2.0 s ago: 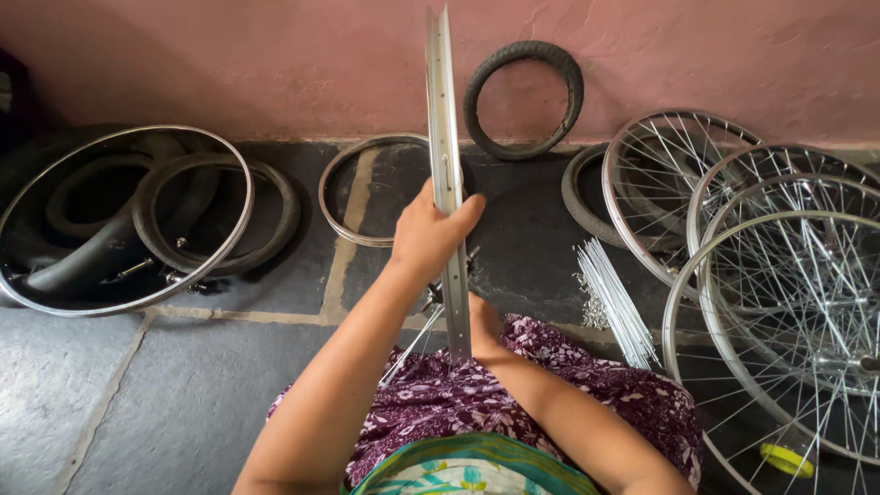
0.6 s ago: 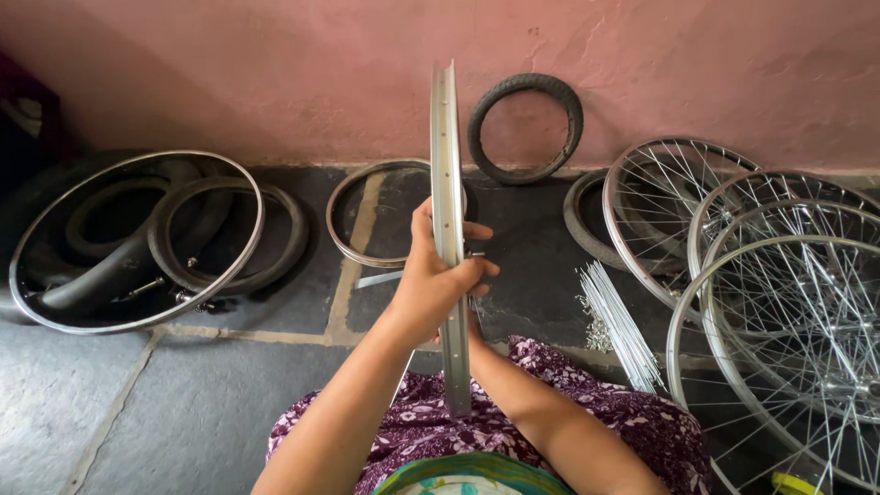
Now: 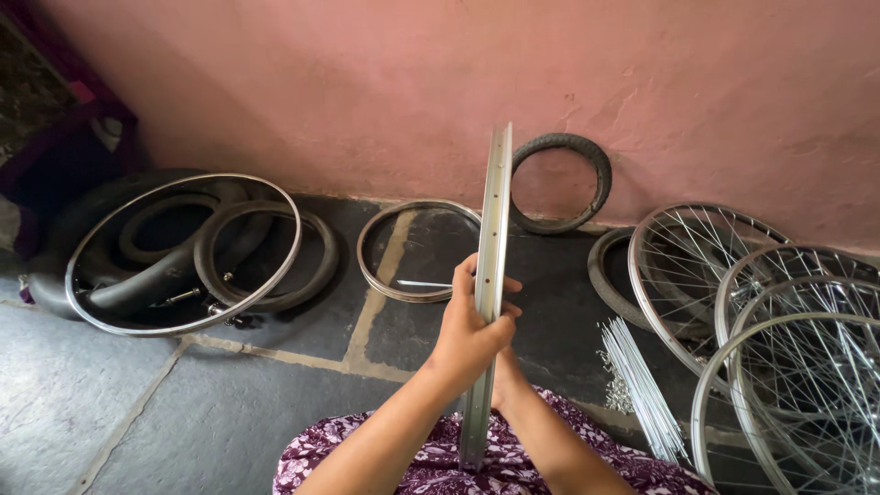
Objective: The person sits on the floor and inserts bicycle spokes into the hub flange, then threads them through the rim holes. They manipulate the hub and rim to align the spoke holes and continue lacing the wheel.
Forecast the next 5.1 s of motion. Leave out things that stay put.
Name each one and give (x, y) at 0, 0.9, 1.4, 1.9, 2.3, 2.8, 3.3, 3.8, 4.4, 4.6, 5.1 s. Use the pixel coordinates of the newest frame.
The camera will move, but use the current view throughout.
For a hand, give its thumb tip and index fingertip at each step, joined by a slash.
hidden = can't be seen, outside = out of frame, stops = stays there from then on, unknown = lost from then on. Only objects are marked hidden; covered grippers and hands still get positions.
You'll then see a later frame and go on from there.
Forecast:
silver wheel rim: (490, 289) (508, 290) (499, 288) (477, 274) (470, 277) (478, 269) (496, 277) (491, 280) (501, 276) stops
black wheel hub with spokes: hidden hidden (515, 325) (473, 331) (491, 326) (490, 322) (491, 324) (467, 328) (468, 332) (469, 332) (465, 338)
small silver spoke nipple: hidden hidden hidden hidden hidden hidden (540, 340) (479, 345) (481, 351) stops
left hand: (506, 321)/(490, 258) (521, 381)/(502, 358) (509, 370)/(490, 329) (487, 391)/(485, 361) (483, 396)/(481, 371) (482, 385)/(484, 356) (501, 371)/(499, 343) (500, 371)/(494, 327) (511, 380)/(499, 339) stops
right hand: (490, 317)/(464, 316) (524, 321)/(509, 317) (511, 337)/(495, 331) (600, 415)/(599, 406) (602, 413)/(599, 405) (603, 390)/(607, 394) (552, 343)/(548, 332) (485, 352)/(483, 336) (499, 368)/(499, 361) (469, 370)/(487, 347) (473, 374)/(499, 327)

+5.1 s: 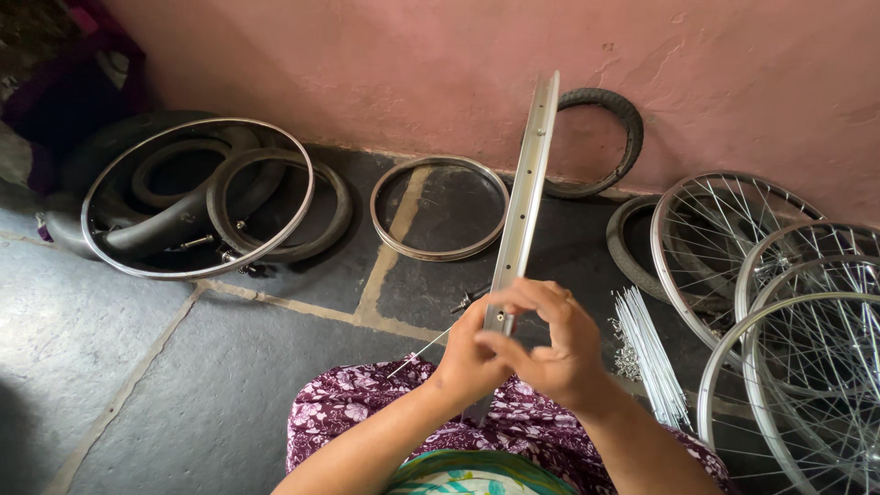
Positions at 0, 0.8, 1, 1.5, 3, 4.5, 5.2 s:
silver wheel rim: (520, 241) (515, 240) (518, 240) (496, 234) (539, 217) (532, 247) (536, 249)
black wheel hub with spokes: (478, 297) (487, 293) (489, 292) (494, 290) (549, 265) stops
thin steel spoke: hidden hidden hidden hidden (538, 329) (545, 277) (548, 280)
small silver spoke nipple: (499, 316) (491, 322) (492, 323) (455, 319) hidden hidden hidden
left hand: (518, 340)/(513, 301) (514, 343)/(511, 306) (513, 345)/(508, 302) (479, 350)/(485, 319) (489, 332)/(481, 301) (527, 338)/(523, 293) (520, 346)/(523, 284)
right hand: (488, 333)/(519, 287) (489, 327)/(532, 283) (490, 340)/(535, 287) (544, 304)/(552, 295) (539, 302)/(538, 291) (552, 281)/(548, 280) (551, 281)/(545, 277)

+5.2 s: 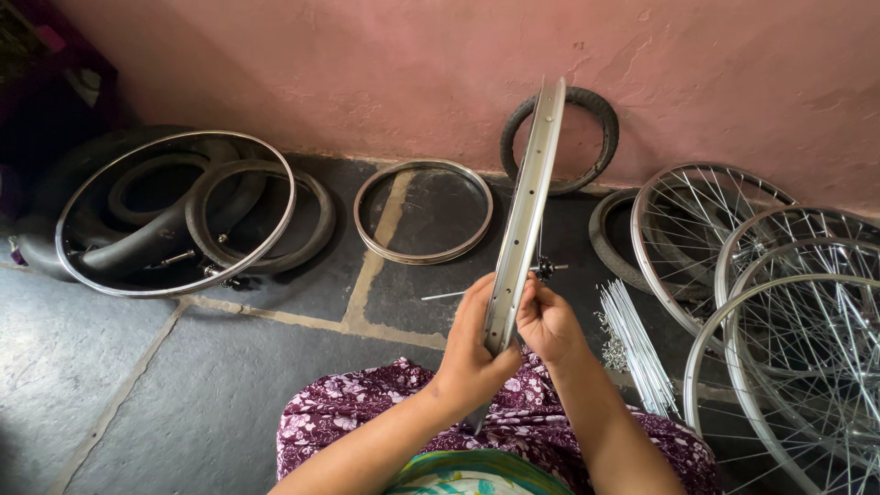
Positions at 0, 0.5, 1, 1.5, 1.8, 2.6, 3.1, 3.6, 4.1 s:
silver wheel rim: (517, 247) (504, 238) (495, 235) (506, 237) (511, 241) (514, 244) stops
black wheel hub with spokes: (532, 268) (513, 269) (511, 262) (510, 261) (509, 264) (491, 267) (494, 270) stops
left hand: (507, 344)/(506, 282) (490, 359)/(500, 298) (482, 345)/(487, 303) (493, 335)/(498, 286) (505, 328)/(510, 283) (506, 339)/(507, 293) (510, 339)/(509, 291) (507, 346)/(504, 298) (510, 351)/(511, 301)
right hand: (537, 278)/(531, 275) (594, 333)/(599, 328) (596, 366)/(597, 365) (602, 350)/(604, 362) (599, 339)/(610, 336) (495, 299)/(498, 286) (503, 308)/(498, 289) (480, 326)/(496, 288) (489, 314)/(494, 303)

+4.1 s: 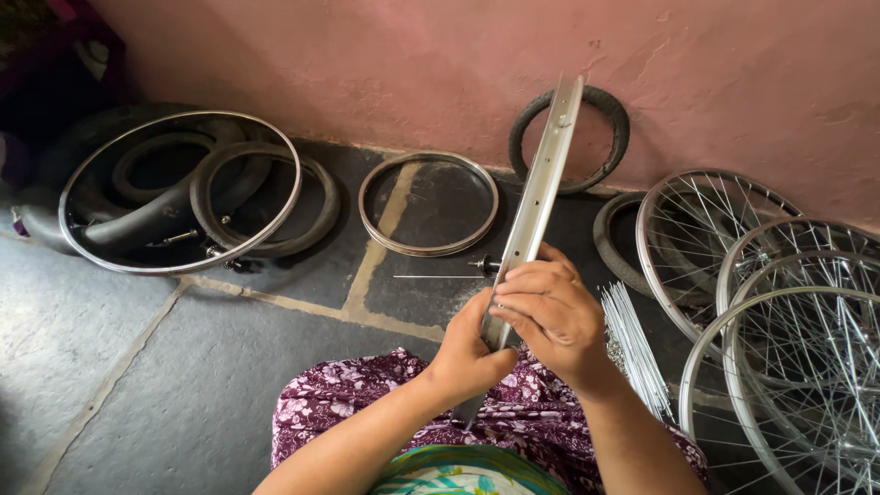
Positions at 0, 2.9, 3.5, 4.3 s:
silver wheel rim: (524, 245) (509, 242) (498, 238) (502, 228)
small silver spoke nipple: (564, 121) (551, 120) (536, 115) (539, 108)
small silver spoke nipple: (494, 305) (482, 315) (457, 316) (453, 296)
left hand: (509, 346)/(512, 297) (494, 357)/(504, 306) (475, 353)/(486, 311) (470, 335)/(486, 289)
right hand: (491, 308)/(497, 297) (607, 488)/(628, 488) (621, 380)/(622, 372) (584, 337)/(591, 331)

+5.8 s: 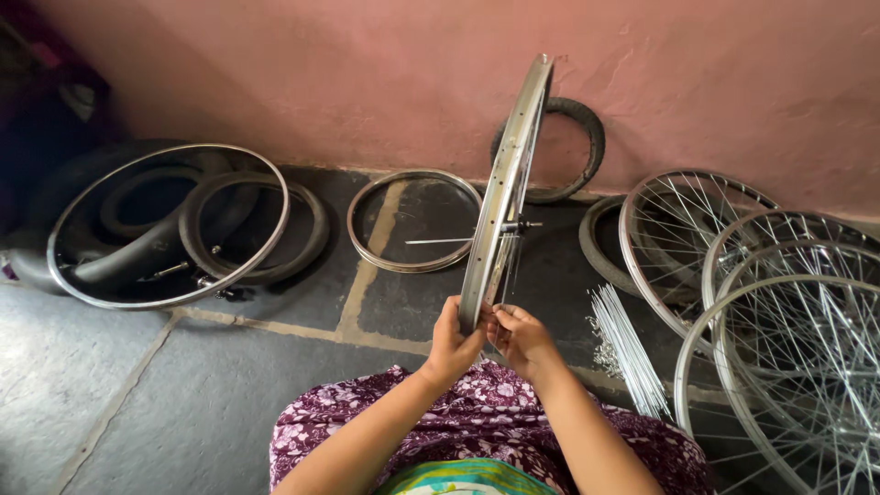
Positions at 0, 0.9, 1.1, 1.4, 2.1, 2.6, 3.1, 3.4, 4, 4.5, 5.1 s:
silver wheel rim: (502, 213) (497, 253) (501, 254) (500, 255) (498, 253) (498, 251) (485, 244) (485, 240) (499, 251) (502, 254) (512, 249)
black wheel hub with spokes: (509, 227) (496, 267) (495, 269) (503, 261) (495, 270) (502, 270) (499, 268) (496, 265) (488, 265) (478, 271) (477, 271)
small silver spoke nipple: hidden hidden hidden hidden hidden hidden hidden hidden (575, 344) (485, 304) (482, 307)
left hand: (486, 322)/(480, 306) (495, 366)/(486, 307) (500, 371)/(490, 300) (501, 372)/(491, 300) (496, 378)/(486, 301) (500, 345)/(506, 303) (480, 352)/(487, 312) (472, 354)/(478, 316) (497, 340)/(496, 308) (501, 347)/(501, 295) (510, 346)/(508, 301)
right hand: (500, 310)/(495, 308) (509, 289)/(495, 290) (512, 284)/(500, 284) (508, 288)/(494, 286) (501, 287)/(489, 291) (510, 309)/(492, 310) (613, 377)/(612, 368) (599, 384)/(609, 379) (574, 331)/(573, 331) (485, 308)/(485, 296) (495, 313)/(489, 301)

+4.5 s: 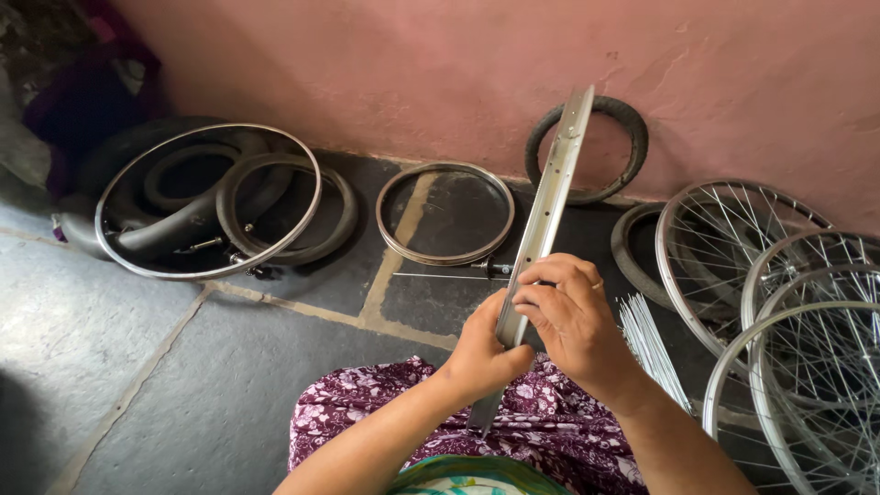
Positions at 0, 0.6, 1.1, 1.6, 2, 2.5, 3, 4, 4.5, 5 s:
silver wheel rim: (533, 254) (544, 250) (539, 254) (536, 256) (535, 257) (539, 254) (524, 252) (526, 234) (538, 201) (543, 228)
black wheel hub with spokes: (507, 269) (506, 269) (508, 271) (507, 271) (508, 272) (510, 273) (510, 273) (536, 264) (540, 222) (539, 259)
thin steel spoke: hidden hidden hidden hidden hidden hidden hidden (541, 298) (541, 292) (532, 322)
small silver spoke nipple: (516, 304) (512, 307) (509, 309) (507, 318) (505, 325) (502, 334) (495, 338) hidden hidden hidden
left hand: (525, 349)/(529, 296) (534, 349)/(536, 303) (524, 354)/(531, 306) (522, 359)/(529, 312) (522, 363)/(530, 316) (526, 363)/(530, 314) (510, 369)/(516, 331) (512, 319)/(520, 288) (519, 296)/(510, 245) (518, 319)/(520, 281)
right hand: (515, 309)/(516, 296) (525, 315)/(520, 302) (517, 330)/(513, 313) (502, 334)/(507, 322) (504, 340)/(507, 328) (501, 338)/(515, 328) (514, 339)/(530, 317) (544, 293)/(551, 288) (539, 310)/(533, 298) (530, 335)/(521, 329)

